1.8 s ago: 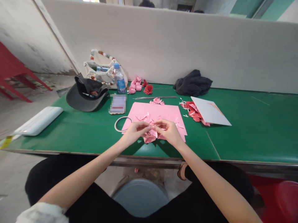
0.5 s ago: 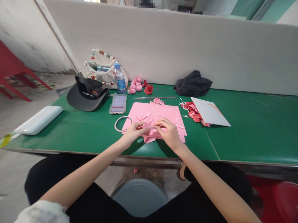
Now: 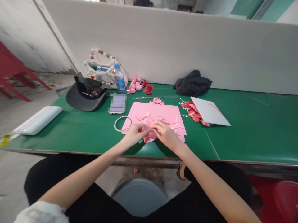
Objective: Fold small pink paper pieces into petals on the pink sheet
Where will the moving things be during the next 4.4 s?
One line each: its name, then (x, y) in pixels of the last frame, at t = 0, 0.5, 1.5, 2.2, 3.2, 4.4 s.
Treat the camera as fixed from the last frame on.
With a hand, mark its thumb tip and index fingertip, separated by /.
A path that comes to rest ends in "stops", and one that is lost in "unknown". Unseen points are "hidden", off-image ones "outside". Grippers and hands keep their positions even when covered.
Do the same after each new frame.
small folded pink paper petal: (148, 129) (147, 129) (148, 129) (149, 125) (150, 127) (132, 122)
left hand: (151, 131)/(151, 132) (152, 131)/(150, 133) (152, 130)/(150, 132) (148, 125)/(150, 125) (150, 130)/(149, 124) (137, 121)/(137, 118)
right hand: (153, 130)/(150, 132) (154, 130)/(149, 131) (155, 128)/(153, 130) (155, 126)/(153, 127) (153, 128)/(151, 128) (184, 113)/(182, 113)

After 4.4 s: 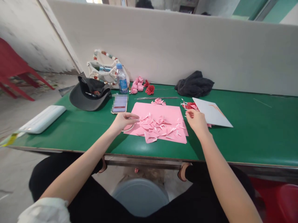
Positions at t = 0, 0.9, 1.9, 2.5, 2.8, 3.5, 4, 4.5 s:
small folded pink paper petal: hidden (165, 121) (150, 129) (150, 129) (150, 129) (148, 130) (149, 129) (154, 135)
left hand: (140, 121)/(139, 118) (149, 123)/(149, 118) (155, 132)/(155, 136) (156, 133)/(155, 136) (156, 133)/(155, 136) (155, 134)/(149, 135) (154, 134)/(150, 135) (158, 139)/(157, 140)
right hand: (186, 114)/(184, 113) (166, 119)/(167, 117) (156, 129)/(153, 130) (156, 130)/(153, 132) (157, 130)/(154, 132) (198, 112)/(194, 110) (197, 113)/(191, 113) (154, 131)/(152, 131)

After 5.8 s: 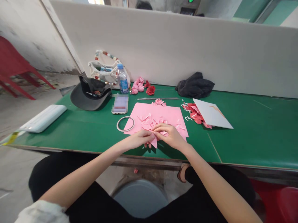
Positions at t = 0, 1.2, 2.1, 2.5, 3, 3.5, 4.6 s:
left hand: (157, 137)/(156, 144) (156, 137)/(154, 142) (157, 137)/(154, 144) (157, 135)/(155, 142) (158, 135)/(157, 140) (159, 138)/(159, 142) (156, 134)/(157, 131)
right hand: (155, 133)/(153, 136) (152, 133)/(152, 134) (155, 132)/(152, 134) (173, 120)/(171, 120) (200, 116)/(196, 116) (157, 132)/(156, 131) (155, 134)/(157, 131)

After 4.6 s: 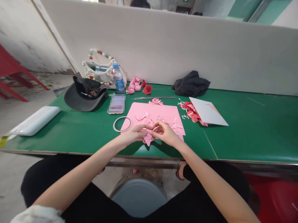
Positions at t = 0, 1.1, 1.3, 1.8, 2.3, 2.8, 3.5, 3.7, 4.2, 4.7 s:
small folded pink paper petal: (149, 136) (151, 131) (150, 132) (150, 130) (146, 128) (134, 123) hidden hidden hidden hidden
small folded pink paper petal: hidden hidden hidden hidden hidden (161, 125) (150, 128) stops
left hand: (151, 133)/(153, 130) (149, 139)/(150, 130) (150, 138)/(150, 131) (150, 133)/(148, 130) (149, 133)/(147, 131) (139, 126)/(138, 123) (152, 131)/(152, 131) stops
right hand: (150, 134)/(153, 130) (152, 129)/(156, 131) (151, 129)/(155, 132) (152, 129)/(153, 130) (154, 125)/(153, 128) (162, 123)/(161, 123) (154, 126)/(157, 125) (154, 127)/(152, 127) (152, 128)/(151, 129) (152, 128)/(151, 129)

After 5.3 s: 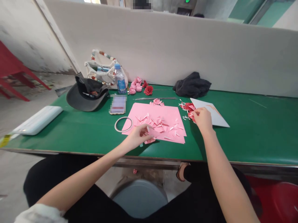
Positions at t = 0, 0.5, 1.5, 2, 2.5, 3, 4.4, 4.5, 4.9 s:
small folded pink paper petal: (150, 131) (151, 132) (155, 137) stops
left hand: (155, 136)/(154, 133) (155, 136)/(152, 140) (156, 136)/(157, 142) (156, 135)/(158, 142) (156, 137)/(157, 143) (156, 137)/(157, 143) (155, 137)/(155, 143) (155, 136)/(154, 143) (155, 135)/(151, 141)
right hand: (194, 112)/(191, 113) (161, 125)/(159, 125) (154, 132)/(151, 133) (154, 132)/(152, 133) (154, 133)/(152, 134) (154, 133)/(152, 134) (155, 134)/(153, 135) (156, 133)/(154, 135) (186, 114)/(184, 115)

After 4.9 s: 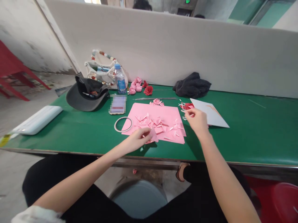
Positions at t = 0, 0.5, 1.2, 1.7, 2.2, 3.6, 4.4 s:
right hand: (186, 114)/(183, 115) (193, 113)/(189, 111) (171, 116)/(168, 117) (193, 116)/(190, 115) (157, 128)/(152, 128) (157, 138)/(151, 138) (154, 135)/(152, 125)

